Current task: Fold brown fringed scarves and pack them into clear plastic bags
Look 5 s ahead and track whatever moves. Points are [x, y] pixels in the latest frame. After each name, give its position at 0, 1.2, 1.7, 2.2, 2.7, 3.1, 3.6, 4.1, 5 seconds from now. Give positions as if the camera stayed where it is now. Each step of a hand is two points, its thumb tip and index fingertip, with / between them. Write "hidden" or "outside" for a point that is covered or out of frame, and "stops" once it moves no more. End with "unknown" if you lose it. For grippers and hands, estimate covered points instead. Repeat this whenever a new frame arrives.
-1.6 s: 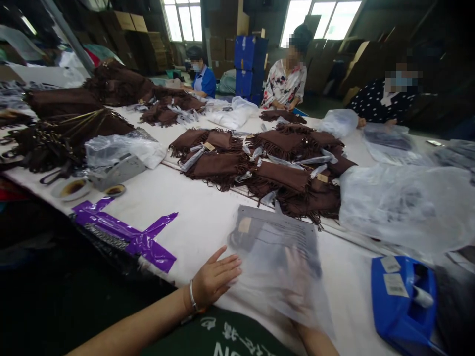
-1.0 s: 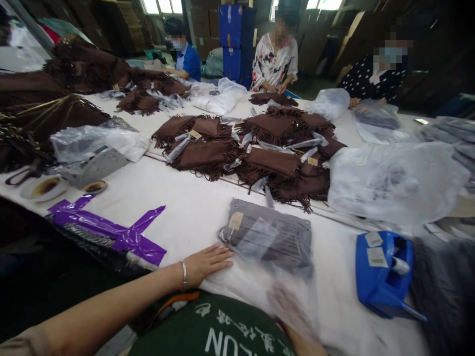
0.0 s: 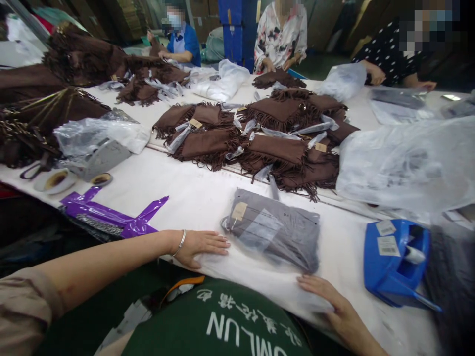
small piece of clear tape: hidden hidden [428, 294] [418, 283] hidden hidden hidden hidden [276, 246]
left hand: [199, 270]/[229, 254] [260, 236]/[254, 233] [259, 235]/[254, 233] [259, 234]/[254, 232] [258, 236]/[252, 233] [257, 237]/[251, 233] [256, 236]/[251, 233] [256, 236]/[250, 233] [278, 245]/[272, 242]
right hand: [317, 304]/[304, 285] [347, 273]/[343, 277] [434, 302]/[426, 296] [447, 299]/[465, 294] [354, 283]/[380, 267] [277, 238]/[271, 214] [278, 245]/[284, 247] [283, 233]/[290, 244] [279, 247]/[278, 253]

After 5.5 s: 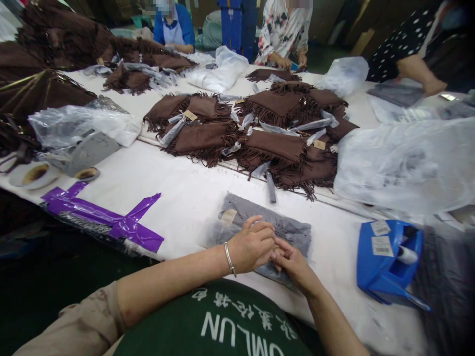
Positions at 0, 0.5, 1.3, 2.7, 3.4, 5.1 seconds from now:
left hand: [272, 252]/[271, 251] [267, 237]/[266, 234] [253, 237]/[248, 235] [253, 246]/[252, 247] [253, 249]/[252, 249] [230, 221]/[238, 210]
right hand: [271, 253]/[265, 242] [276, 249]/[273, 255] [273, 248]/[280, 245] [266, 243]/[263, 231] [268, 242]/[265, 227] [238, 225]/[239, 206]

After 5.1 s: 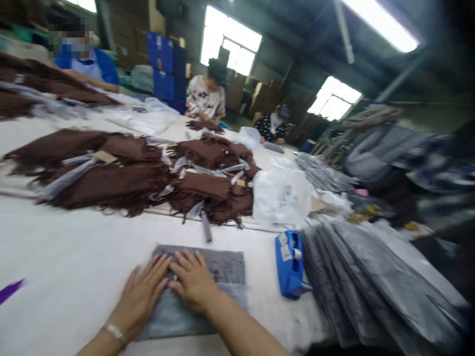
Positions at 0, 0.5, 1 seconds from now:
clear plastic bag with folded scarf: [194, 291] [200, 270] [293, 326]
right hand: [172, 285]/[173, 260] [219, 283]/[220, 253] outside

